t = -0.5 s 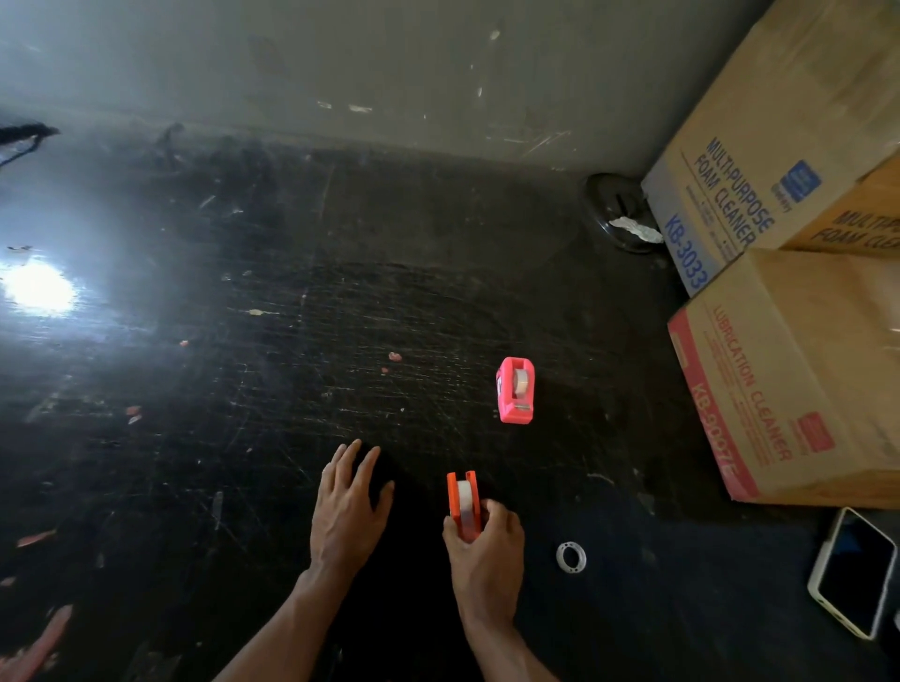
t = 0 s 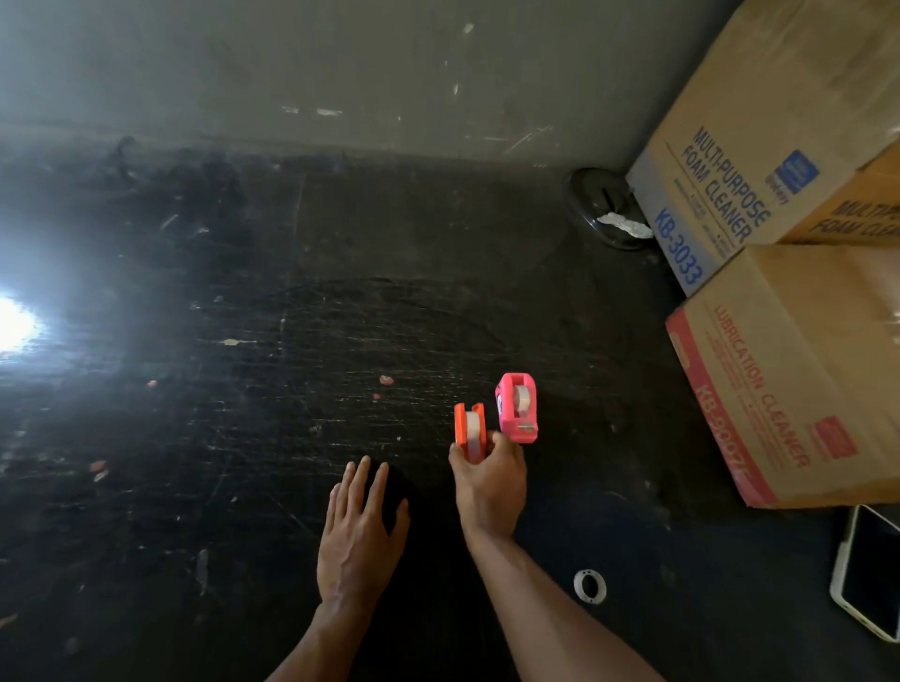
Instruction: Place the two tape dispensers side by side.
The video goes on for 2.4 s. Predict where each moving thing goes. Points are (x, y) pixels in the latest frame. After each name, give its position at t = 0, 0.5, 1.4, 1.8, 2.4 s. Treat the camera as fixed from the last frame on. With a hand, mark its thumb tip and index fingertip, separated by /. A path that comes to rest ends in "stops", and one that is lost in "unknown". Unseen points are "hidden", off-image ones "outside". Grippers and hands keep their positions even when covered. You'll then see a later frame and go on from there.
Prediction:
orange tape dispenser: (471, 432) (463, 396) (465, 407) stops
small white tape roll: (589, 586) (589, 586) (589, 586) (589, 586) (536, 498)
small yellowish tape roll: hidden hidden (515, 579) (515, 579) (474, 496)
left hand: (403, 510)/(381, 466) (405, 509)/(382, 466) (459, 613)/(435, 560) (520, 615)/(493, 542) (485, 502)/(471, 467)
right hand: (452, 443)/(482, 433) (448, 404)/(471, 401) (544, 613)/(574, 571) (587, 621)/(620, 576) (529, 506)/(540, 472)

